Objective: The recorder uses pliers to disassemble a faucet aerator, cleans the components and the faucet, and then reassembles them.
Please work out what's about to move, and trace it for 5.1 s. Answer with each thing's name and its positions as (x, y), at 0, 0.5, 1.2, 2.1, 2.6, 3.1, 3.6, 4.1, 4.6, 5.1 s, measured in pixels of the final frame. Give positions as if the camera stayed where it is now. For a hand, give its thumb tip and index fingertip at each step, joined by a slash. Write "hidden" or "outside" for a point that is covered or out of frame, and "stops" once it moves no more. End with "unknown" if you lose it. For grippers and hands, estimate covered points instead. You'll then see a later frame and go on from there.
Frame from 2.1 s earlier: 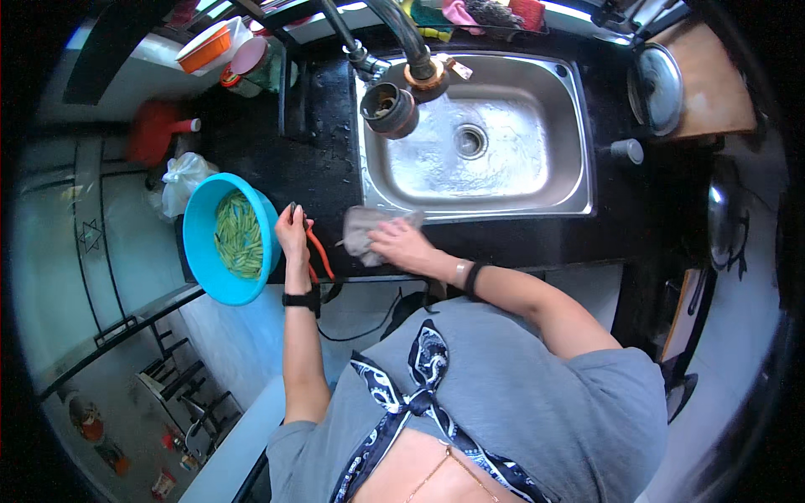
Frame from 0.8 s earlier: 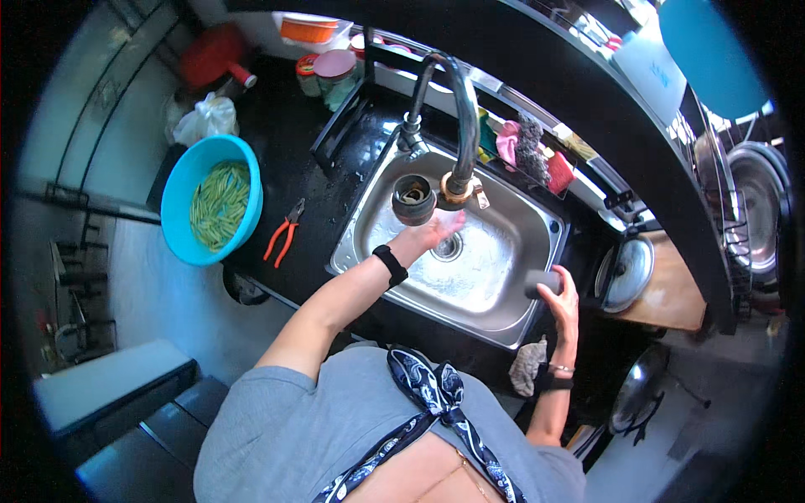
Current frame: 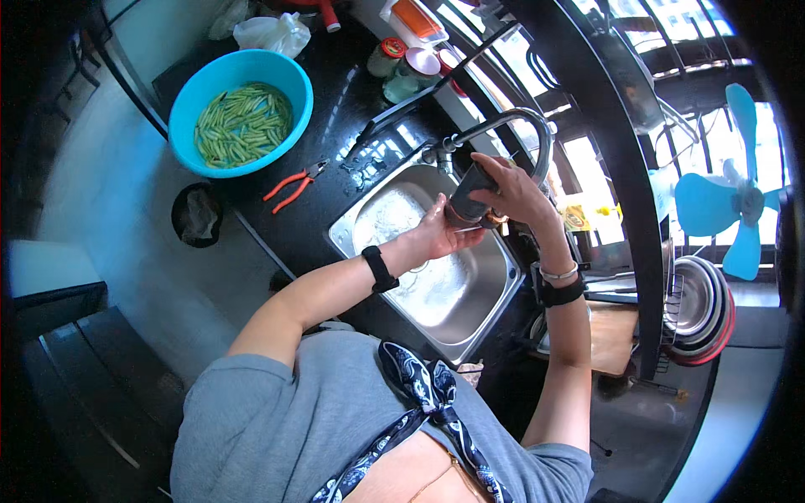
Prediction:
orange-handled pliers: (303, 177) (303, 177) (303, 177) (303, 177) (303, 177) (303, 177) (303, 177) (303, 177) (303, 177) (322, 203)
left hand: (444, 195)/(478, 208) (445, 195)/(477, 209) (446, 194)/(468, 204) (451, 187)/(471, 198) (448, 187)/(469, 197) (442, 210)/(451, 213) (459, 219)/(457, 223) (426, 224)/(429, 209) (315, 196)/(318, 165) (324, 205)/(321, 188)
right hand: (475, 196)/(477, 156) (466, 191)/(492, 168) (468, 191)/(493, 169) (482, 193)/(472, 167) (480, 202)/(479, 164) (505, 235)/(497, 237) (462, 209)/(449, 209) (467, 199)/(451, 189) (443, 247)/(444, 245) (445, 381)/(466, 375)

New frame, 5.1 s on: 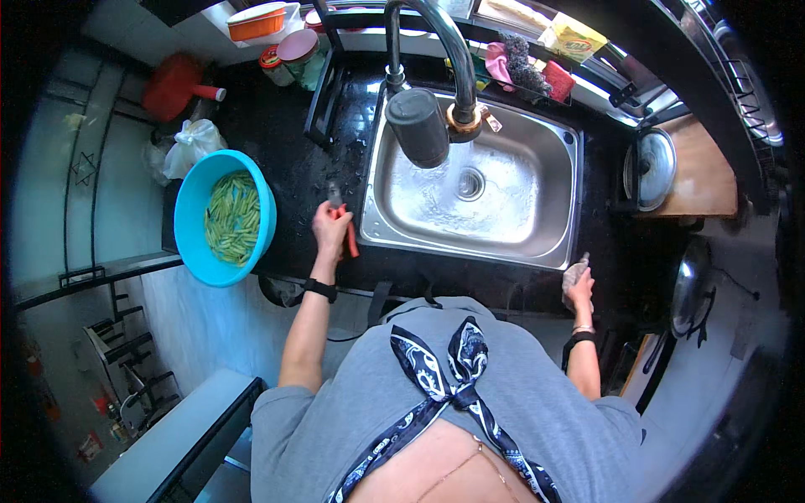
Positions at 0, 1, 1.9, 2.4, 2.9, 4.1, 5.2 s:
orange-handled pliers: (340, 216) (448, 182) (451, 175) (438, 174) (466, 188) hidden (387, 196)
gray cleaning cloth: (575, 277) (572, 289) (572, 289) (572, 289) (572, 289) (594, 184) (581, 156)
left hand: (346, 213)/(333, 202) (452, 166)/(457, 180) (439, 146)/(452, 157) (430, 146)/(432, 149) (454, 163)/(456, 163) (419, 138)/(416, 123) (400, 194)/(398, 187)
right hand: (570, 284)/(588, 266) (448, 198)/(450, 192) (469, 191)/(465, 188) (436, 160)/(444, 153) (473, 209)/(462, 188) (576, 187)/(587, 174) (498, 121)/(495, 119)

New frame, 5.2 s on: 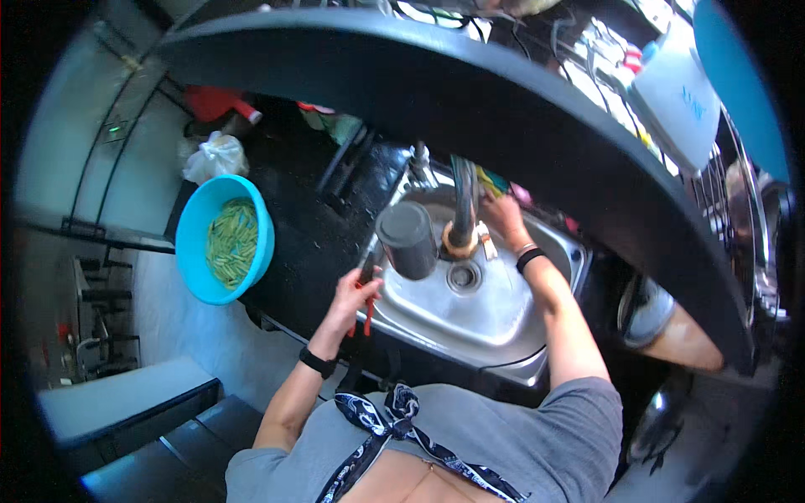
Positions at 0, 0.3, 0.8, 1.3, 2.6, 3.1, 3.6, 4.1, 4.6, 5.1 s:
orange-handled pliers: (362, 287) (326, 310) (282, 325) (262, 332) (264, 345) (263, 349) (257, 357) (244, 365) (242, 365) (263, 341)
gray cleaning cloth: (571, 263) (569, 255) (477, 349) (341, 253) (361, 213) (324, 303) (285, 250) (304, 290) (295, 265) (365, 348)
left hand: (377, 284)/(377, 275) (335, 297)/(334, 285) (293, 313)/(293, 300) (281, 321)/(280, 309) (281, 331)/(281, 319) (280, 332)/(280, 321) (274, 340)/(273, 328) (259, 348)/(258, 336) (259, 348)/(253, 335) (278, 328)/(269, 322)
right hand: (497, 213)/(494, 211) (566, 273)/(567, 266) (478, 359)/(481, 350) (366, 251)/(367, 239) (382, 219)/(381, 197) (353, 311)/(345, 290) (301, 236)/(303, 220) (328, 312)/(319, 292) (286, 269)/(278, 244) (384, 342)/(368, 349)

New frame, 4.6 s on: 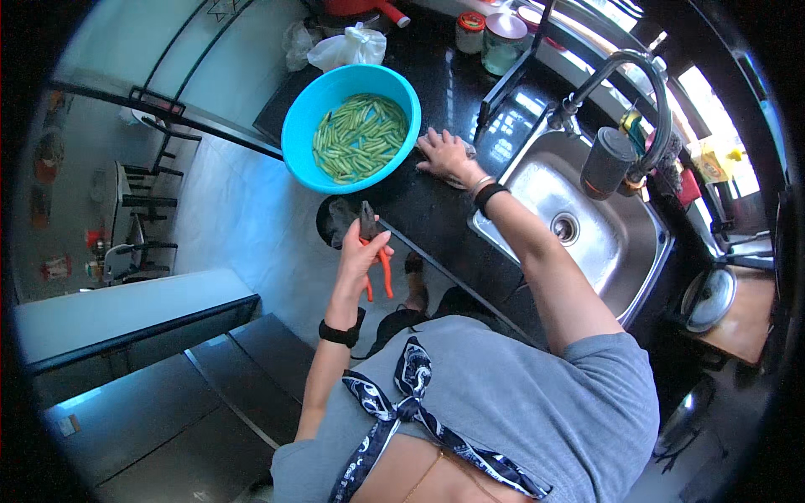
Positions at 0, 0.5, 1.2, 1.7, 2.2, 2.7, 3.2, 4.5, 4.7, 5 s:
orange-handled pliers: (372, 244) (390, 228) (408, 198) (409, 199) (423, 196) stops
gray cleaning cloth: (458, 160) (496, 266) (474, 206) (582, 307) (573, 257) (565, 224) (558, 212) (553, 215) (565, 227) (565, 222)
left hand: (388, 234)/(380, 219) (402, 222)/(390, 214) (402, 195)/(389, 172) (414, 191)/(406, 181) (580, 241)/(582, 238) (574, 195)/(577, 200) (569, 189)/(576, 190) (555, 190)/(563, 196) (561, 204)/(564, 206) (560, 201)/(562, 200)
right hand: (423, 167)/(422, 140) (503, 269)/(487, 271) (477, 215)/(482, 194) (581, 305)/(581, 301) (592, 233)/(581, 228) (591, 156)/(590, 138) (573, 175)/(568, 169) (552, 204)/(547, 205) (559, 201)/(564, 206) (568, 199)/(559, 197)

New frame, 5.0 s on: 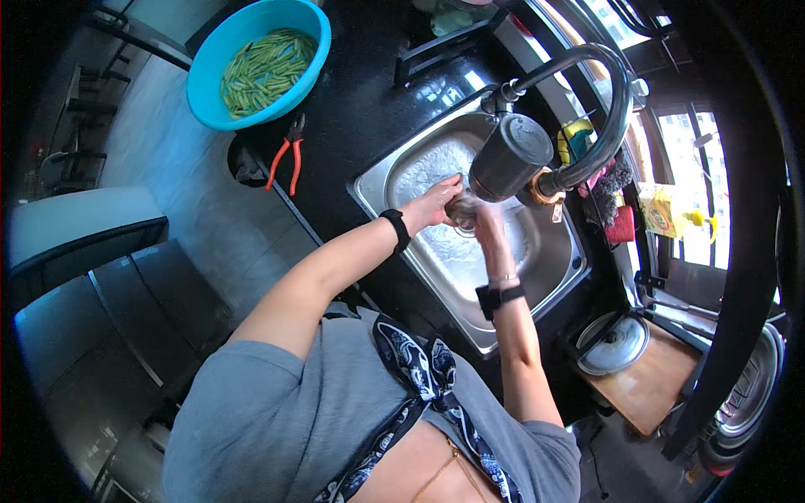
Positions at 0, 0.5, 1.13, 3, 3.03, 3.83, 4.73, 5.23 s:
gray cleaning cloth: (463, 210) (461, 211) (408, 238) (457, 214) (459, 214) hidden (467, 223) (467, 216)
left hand: (464, 186)/(467, 186) (465, 195)/(469, 199) (416, 230)/(417, 227) (465, 180)/(472, 188) (465, 179)/(472, 187) (448, 186)/(456, 197) (471, 183)/(477, 194) (475, 195)/(482, 192)
right hand: (473, 187)/(464, 182) (487, 190)/(491, 185) (382, 162)/(365, 173) (472, 200)/(462, 197) (469, 198)/(461, 195) (439, 192)/(440, 192) (475, 199)/(468, 198) (491, 180)/(482, 183)

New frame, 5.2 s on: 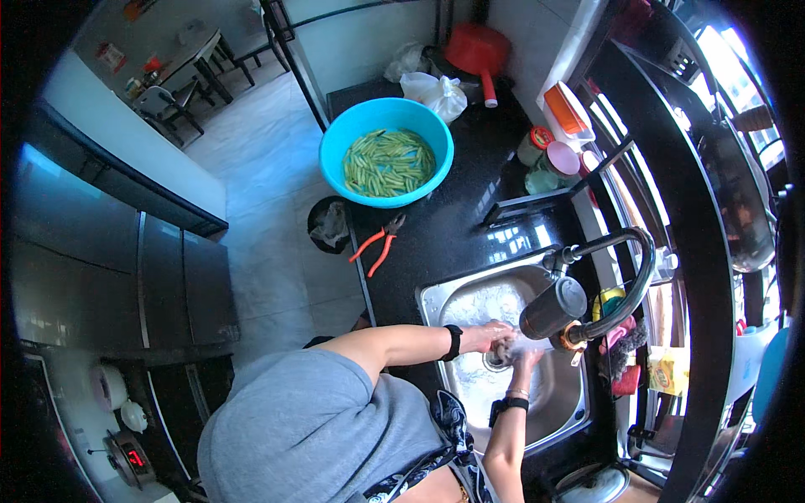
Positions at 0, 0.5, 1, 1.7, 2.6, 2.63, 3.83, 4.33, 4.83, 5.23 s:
gray cleaning cloth: (501, 348) (489, 350) (472, 340) hidden (491, 342) (487, 340) hidden hidden (488, 337) (497, 347)
left hand: (513, 333)/(519, 332) (503, 328)/(505, 332) (487, 318)/(495, 327) (492, 320)/(497, 334) (485, 355)/(497, 351) (469, 359)/(485, 351) (500, 339)/(513, 324) (500, 323)/(505, 315) (500, 314)/(503, 322) (507, 334)/(509, 332)
right hand: (530, 323)/(522, 325) (506, 324)/(507, 328) (488, 321)/(488, 321) (486, 322)/(484, 325) (519, 344)/(522, 338) (521, 347)/(525, 339) (511, 307)/(506, 305) (497, 312)/(488, 311) (508, 321)/(503, 320) (520, 336)/(517, 333)

